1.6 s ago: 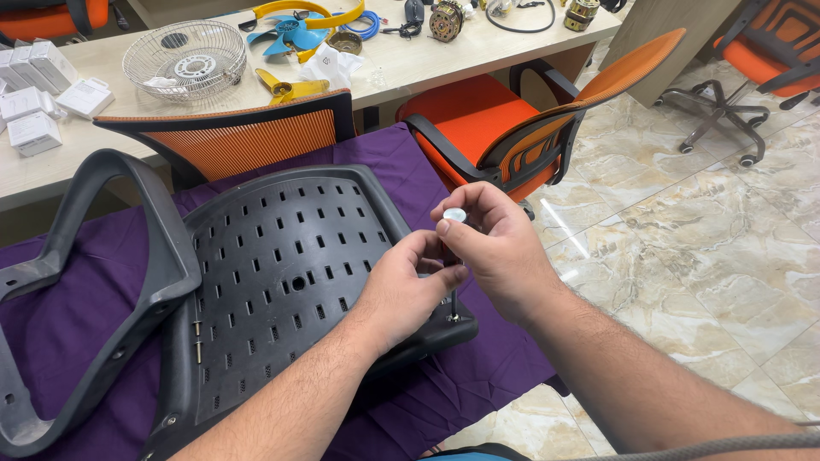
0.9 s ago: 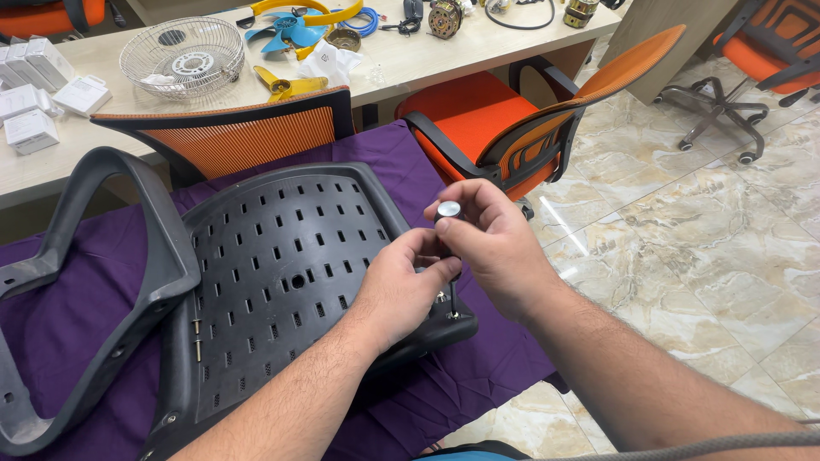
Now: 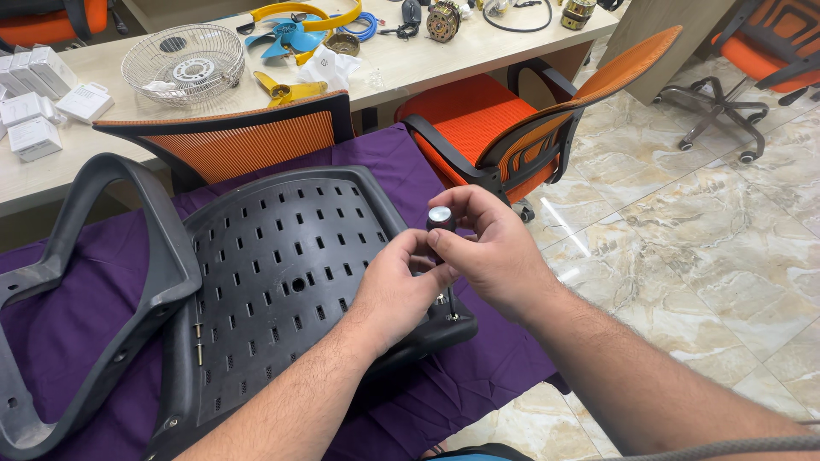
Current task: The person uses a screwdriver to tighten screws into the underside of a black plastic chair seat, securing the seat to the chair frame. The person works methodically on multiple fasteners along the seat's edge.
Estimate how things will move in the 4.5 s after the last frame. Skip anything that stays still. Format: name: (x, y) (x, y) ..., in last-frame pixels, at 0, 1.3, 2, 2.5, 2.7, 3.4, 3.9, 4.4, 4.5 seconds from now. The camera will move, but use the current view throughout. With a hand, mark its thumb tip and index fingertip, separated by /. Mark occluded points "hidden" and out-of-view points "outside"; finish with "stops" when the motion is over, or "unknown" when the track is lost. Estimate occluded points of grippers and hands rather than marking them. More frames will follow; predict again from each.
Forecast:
left hand: (456, 266)/(443, 252) (453, 260)/(441, 245) (456, 266)/(449, 253) (451, 261)/(450, 247) (448, 261)/(443, 243) (448, 266)/(441, 251) (441, 253)/(447, 243) (448, 270)/(445, 253) (449, 275)/(441, 262)
right hand: (435, 233)/(431, 207) (438, 231)/(431, 208) (441, 221)/(436, 212) (448, 220)/(429, 211) (439, 223)/(434, 211) (441, 219)/(436, 209) (449, 219)/(429, 202) (438, 226)/(418, 217) (429, 235)/(423, 218)

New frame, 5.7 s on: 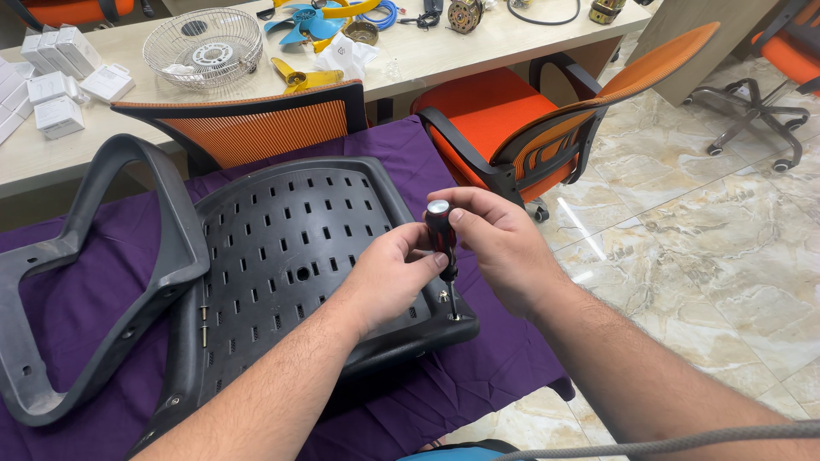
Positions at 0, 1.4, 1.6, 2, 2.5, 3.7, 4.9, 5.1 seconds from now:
black and red screwdriver with silver cap: (446, 257) (446, 262) (447, 263) (457, 257) (471, 245) (468, 252) (462, 251) (451, 250)
left hand: (449, 255)/(453, 237) (453, 268)/(456, 255) (457, 281)/(455, 264) (451, 316)/(450, 318) (450, 316)/(443, 308) (417, 282)/(423, 281) (438, 300)/(438, 280) (438, 305)/(442, 289)
right hand: (452, 216)/(433, 202) (438, 241)/(426, 207) (434, 243)/(426, 214) (438, 237)/(440, 215) (462, 224)/(470, 202) (467, 234)/(475, 221) (461, 237)/(465, 215) (447, 243)/(447, 212)

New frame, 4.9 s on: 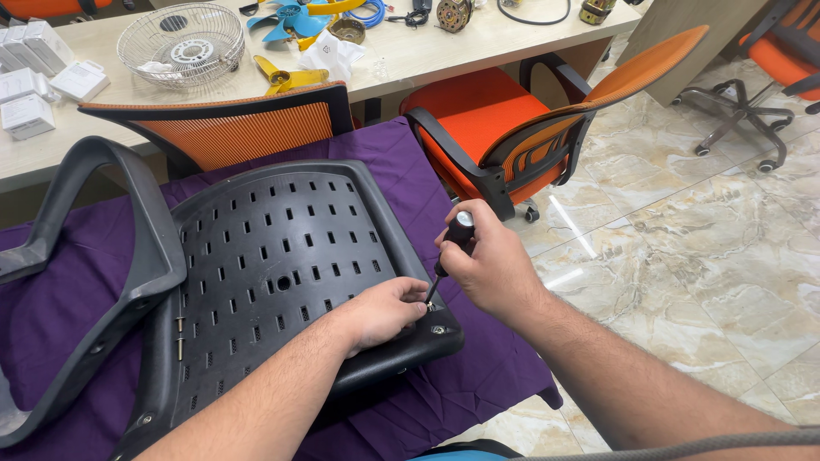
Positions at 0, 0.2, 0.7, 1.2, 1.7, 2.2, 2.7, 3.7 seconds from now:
black and red screwdriver with silver cap: (447, 259) (437, 257) (424, 260) (420, 262) (420, 262) (413, 267) (416, 262) (416, 256)
left hand: (424, 307)/(425, 286) (424, 312)/(429, 295) (421, 267)/(423, 248) (424, 268)/(426, 252) (420, 258)/(428, 240) (425, 269)/(405, 258) (421, 262)/(428, 245) (425, 265)/(425, 247)
right hand: (447, 245)/(450, 222) (432, 251)/(432, 219) (410, 229)/(409, 213) (419, 235)/(397, 205) (415, 229)/(406, 203) (408, 245)/(391, 219) (410, 226)/(392, 211) (414, 225)/(399, 200)

